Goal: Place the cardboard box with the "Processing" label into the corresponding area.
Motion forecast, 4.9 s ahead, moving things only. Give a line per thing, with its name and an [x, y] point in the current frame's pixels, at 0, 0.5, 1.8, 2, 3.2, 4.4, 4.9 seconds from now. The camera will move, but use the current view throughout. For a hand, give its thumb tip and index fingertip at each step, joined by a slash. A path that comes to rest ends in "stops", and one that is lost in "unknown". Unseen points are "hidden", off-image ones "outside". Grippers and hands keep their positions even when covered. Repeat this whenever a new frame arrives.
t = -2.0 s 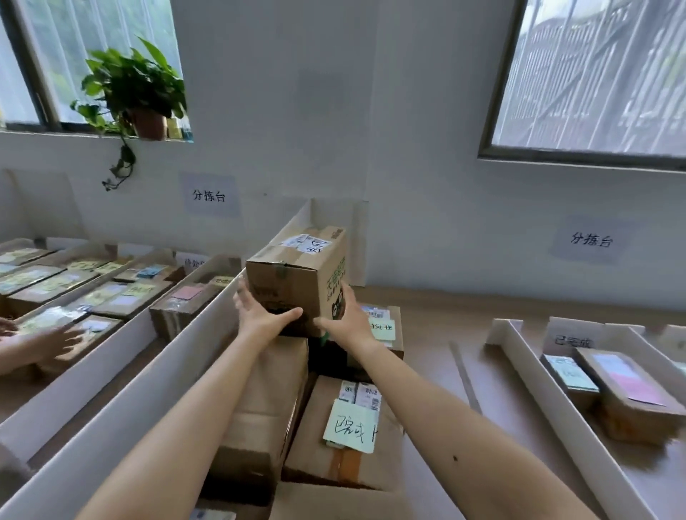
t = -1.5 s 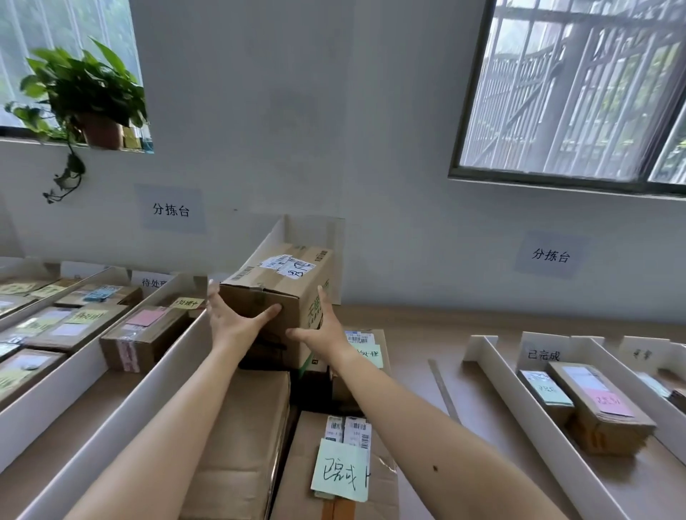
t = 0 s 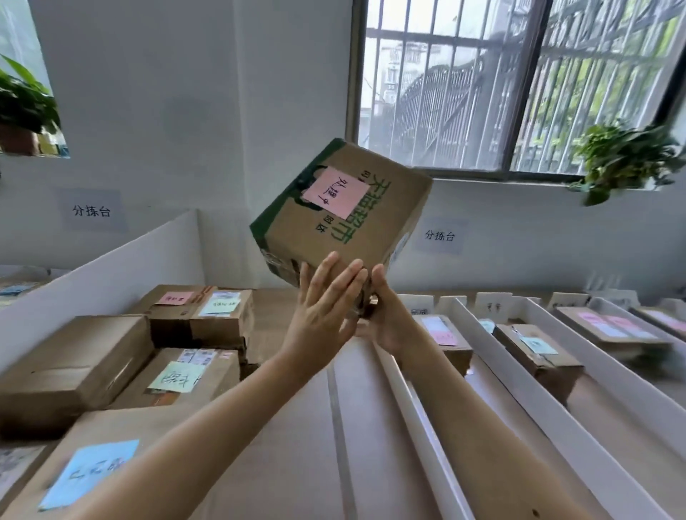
green-printed cardboard box with pink note: [341, 220] [462, 270] [567, 343] [593, 349] outside outside outside
left hand: [355, 306]/[361, 267] [436, 341]/[446, 294] [531, 386]/[533, 325] [557, 390]/[554, 328] outside outside outside
right hand: [369, 263]/[345, 272] [491, 322]/[456, 313] [594, 383]/[627, 346] [622, 393]/[658, 351] outside outside outside

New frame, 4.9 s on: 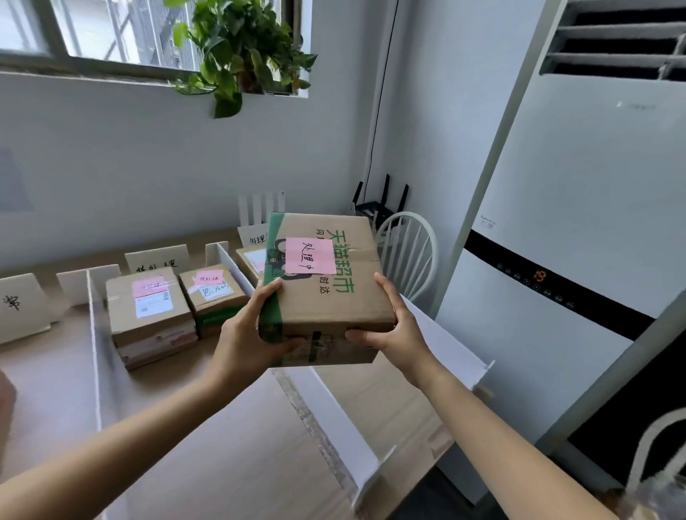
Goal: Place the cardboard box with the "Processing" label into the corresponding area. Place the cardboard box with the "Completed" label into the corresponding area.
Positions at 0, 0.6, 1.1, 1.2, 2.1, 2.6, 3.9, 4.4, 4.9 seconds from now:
green-printed cardboard box with pink note: [324, 287] [366, 274] [353, 307] [353, 306] [349, 284] [340, 273] [320, 253] stops
left hand: [299, 344]/[280, 280] [357, 307]/[339, 268] [348, 336]/[331, 308] [348, 338]/[334, 311] [343, 309]/[327, 289] [336, 293]/[319, 276] [317, 265]/[303, 247] [235, 279]/[203, 250] [15, 431]/outside
right hand: [345, 337]/[372, 275] [389, 298]/[391, 261] [382, 324]/[373, 302] [387, 325]/[375, 302] [381, 293]/[372, 283] [363, 277]/[361, 275] [345, 259]/[336, 251] [299, 257]/[298, 242] [167, 308]/[160, 272]

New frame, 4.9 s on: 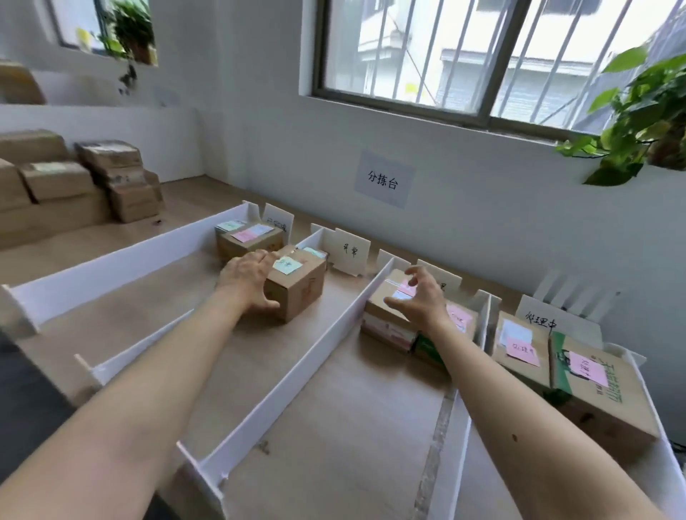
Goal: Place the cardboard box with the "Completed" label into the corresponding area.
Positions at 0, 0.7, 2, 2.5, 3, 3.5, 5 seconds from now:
left hand: [283, 300]/[278, 248] outside outside outside outside outside outside
right hand: [385, 301]/[404, 276] [46, 276]/[78, 238] outside outside outside outside outside

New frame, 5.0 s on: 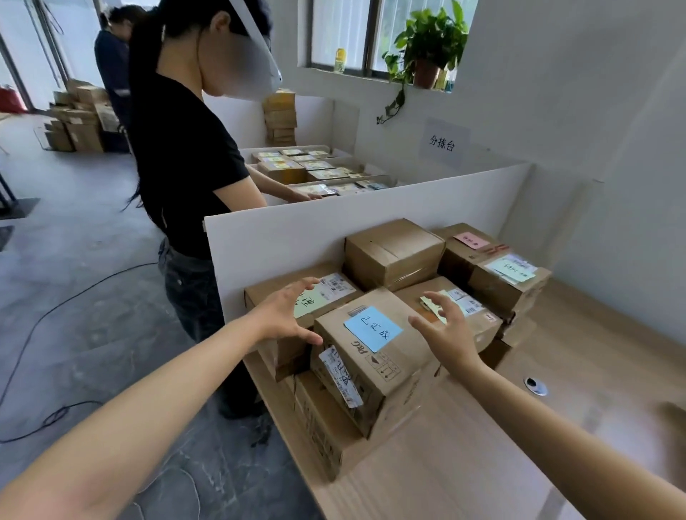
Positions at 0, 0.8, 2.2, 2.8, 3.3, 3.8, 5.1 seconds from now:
P&G cardboard box with blue note: [375, 354] [374, 351] [396, 384] outside outside outside outside
left hand: [323, 342]/[320, 280] [325, 347]/[355, 294] [352, 388]/[388, 330] outside/[568, 507] outside outside outside
right hand: [409, 315]/[422, 293] [389, 357]/[417, 326] [380, 429]/[429, 389] outside unknown

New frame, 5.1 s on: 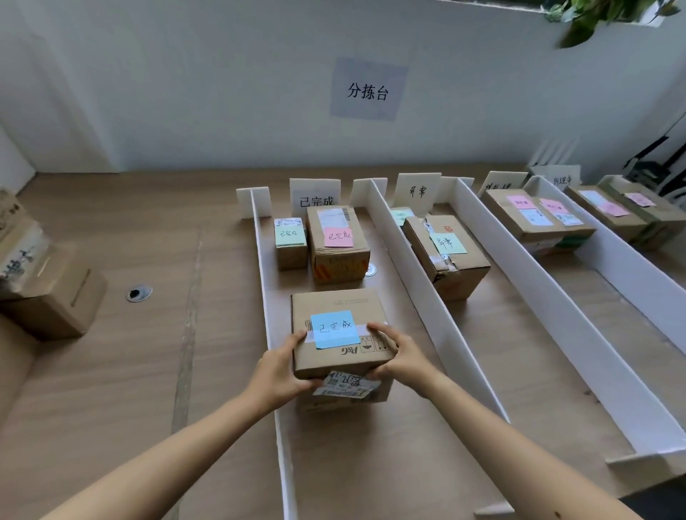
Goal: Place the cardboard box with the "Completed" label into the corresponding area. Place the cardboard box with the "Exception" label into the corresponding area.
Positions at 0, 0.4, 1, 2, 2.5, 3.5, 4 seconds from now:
P&G cardboard box with blue note: [341, 343] [336, 333] [324, 310] [315, 294] [306, 291] stops
left hand: [323, 381]/[305, 327] [322, 374]/[302, 324] [314, 339]/[292, 295] [302, 319]/[283, 277] [270, 303]/[248, 263] outside unknown
right hand: [372, 381]/[366, 329] [368, 370]/[361, 325] [355, 341]/[349, 299] [345, 319]/[340, 281] [333, 276]/[334, 245] outside outside

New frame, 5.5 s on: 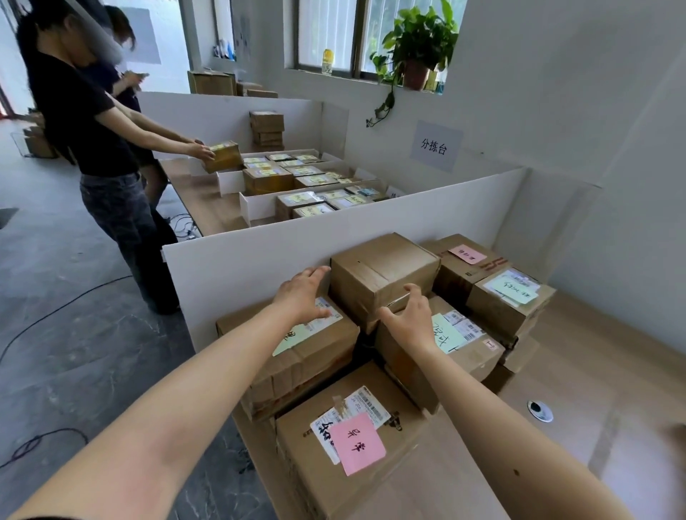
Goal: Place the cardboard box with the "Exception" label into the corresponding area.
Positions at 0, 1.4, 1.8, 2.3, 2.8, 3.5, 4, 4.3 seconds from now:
plain taped cardboard box with pink note: [384, 277] [378, 271] [383, 260] [433, 218] [454, 211] [468, 222] [467, 208] [467, 219]
left hand: [331, 310]/[328, 263] [348, 298]/[338, 259] [356, 276]/[348, 238] [391, 243]/[398, 196] [427, 246]/[438, 196] [429, 259]/[439, 222] [433, 260]/[441, 211] [436, 258]/[450, 206]
right hand: [382, 308]/[404, 285] [359, 302]/[393, 272] [366, 298]/[400, 265] [420, 274]/[454, 236] [441, 276]/[481, 253] [434, 275]/[476, 260] [446, 268]/[475, 231] [453, 274]/[485, 247]

